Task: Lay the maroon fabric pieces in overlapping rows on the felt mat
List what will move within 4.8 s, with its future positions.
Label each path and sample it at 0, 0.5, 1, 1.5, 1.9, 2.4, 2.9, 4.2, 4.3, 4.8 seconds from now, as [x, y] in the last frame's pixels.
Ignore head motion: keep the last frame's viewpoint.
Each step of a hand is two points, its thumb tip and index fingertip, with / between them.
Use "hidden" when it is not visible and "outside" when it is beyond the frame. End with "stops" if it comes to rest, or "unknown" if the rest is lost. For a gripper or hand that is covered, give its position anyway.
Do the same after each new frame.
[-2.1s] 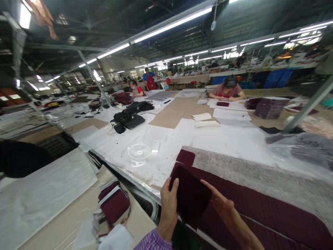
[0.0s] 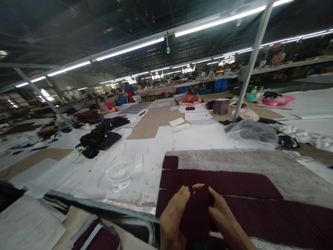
stack of maroon fabric pieces: [197, 214] [193, 209] [189, 216] [185, 211] [185, 209] [185, 209] [168, 204] [181, 211] [182, 212] [180, 208]
left hand: [186, 206]/[186, 193] [186, 206]/[184, 190] [178, 205]/[177, 186] [180, 208]/[179, 190] [179, 205]/[178, 190] [162, 191]/[169, 186] [149, 188]/[153, 182] [174, 203]/[174, 189] [174, 205]/[174, 191] [175, 204]/[174, 189]
right hand: [194, 200]/[192, 190] [198, 194]/[203, 177] [202, 204]/[198, 190] [196, 198]/[195, 189] [195, 197]/[191, 190] [196, 197]/[194, 193] [215, 199]/[212, 198] [191, 196]/[193, 186] [191, 195]/[191, 182] [188, 196]/[184, 188]

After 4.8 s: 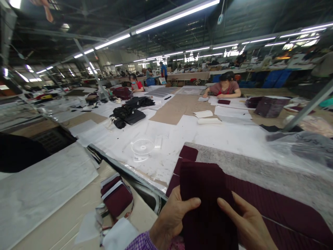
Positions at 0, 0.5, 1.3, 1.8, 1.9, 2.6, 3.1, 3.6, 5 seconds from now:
stack of maroon fabric pieces: [207, 206] [208, 205] [208, 205] [208, 209] [208, 209] [206, 213] [206, 211] [202, 207] [203, 208]
left hand: [205, 201]/[204, 185] [205, 199]/[203, 183] [203, 196]/[204, 181] [204, 199]/[206, 185] [203, 200]/[206, 185] [203, 206]/[205, 189] [202, 205]/[204, 191] [199, 198]/[199, 185] [199, 197]/[200, 187]
right hand: [217, 198]/[212, 187] [217, 197]/[212, 185] [220, 196]/[222, 182] [228, 196]/[227, 180] [226, 197]/[225, 180] [228, 204]/[223, 186] [227, 203]/[223, 194] [217, 203]/[218, 208] [219, 197]/[219, 191]

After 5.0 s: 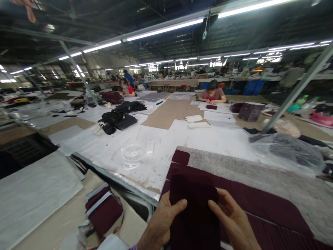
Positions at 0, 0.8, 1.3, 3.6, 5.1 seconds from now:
stack of maroon fabric pieces: [195, 212] [193, 206] [192, 205] [193, 207] [196, 209]
left hand: [190, 201]/[192, 191] [188, 197]/[188, 183] [185, 195]/[186, 183] [170, 183]/[180, 173] [190, 208]/[191, 191]
right hand: [209, 198]/[209, 192] [201, 199]/[196, 193] [205, 197]/[205, 183] [203, 202]/[198, 192] [218, 202]/[208, 180]

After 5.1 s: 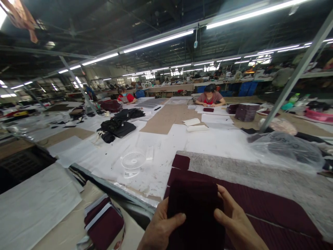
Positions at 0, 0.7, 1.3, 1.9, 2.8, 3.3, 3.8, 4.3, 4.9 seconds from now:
stack of maroon fabric pieces: [195, 215] [191, 213] [193, 214] [193, 214] [213, 210] [321, 226] [332, 222] [314, 215] [318, 217]
left hand: [188, 214]/[189, 196] [167, 181]/[179, 177] [164, 184]/[176, 178] [161, 183]/[176, 177] [205, 202]/[192, 187] [265, 197]/[264, 193] [268, 214]/[277, 208] [269, 214]/[276, 208] [269, 209]/[276, 206]
right hand: [215, 206]/[206, 184] [204, 208]/[195, 195] [205, 207]/[196, 194] [204, 209]/[196, 193] [225, 200]/[221, 190] [314, 208]/[310, 210] [314, 205]/[319, 211] [292, 200]/[295, 203] [292, 202]/[291, 201]

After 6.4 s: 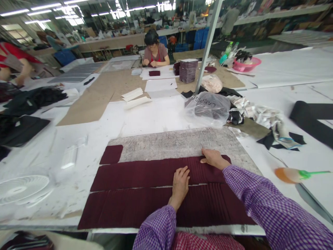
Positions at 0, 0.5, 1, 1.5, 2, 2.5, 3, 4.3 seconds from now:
right hand: [202, 159]/[202, 155] [202, 159]/[202, 156] [202, 160]/[201, 156] [204, 160]/[203, 157] [203, 160]/[203, 158] [203, 160]/[203, 159] [195, 161]/[190, 158] [198, 161]/[199, 159]

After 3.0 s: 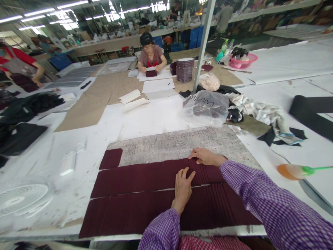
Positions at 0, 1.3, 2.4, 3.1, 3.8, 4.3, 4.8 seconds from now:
stack of maroon fabric pieces: [210, 170] [209, 170] [214, 171] [214, 170] [214, 171] [215, 171] [218, 169]
left hand: [187, 181]/[195, 171] [187, 179]/[191, 169] [194, 181]/[194, 170] [194, 181]/[195, 171] [194, 182]/[194, 172] [194, 181]/[195, 171] [206, 176]/[209, 165]
right hand: [196, 162]/[191, 158] [199, 162]/[200, 159] [205, 175]/[203, 172] [203, 177]/[203, 172] [203, 171]/[199, 165] [208, 166]/[205, 161] [204, 164]/[205, 153]

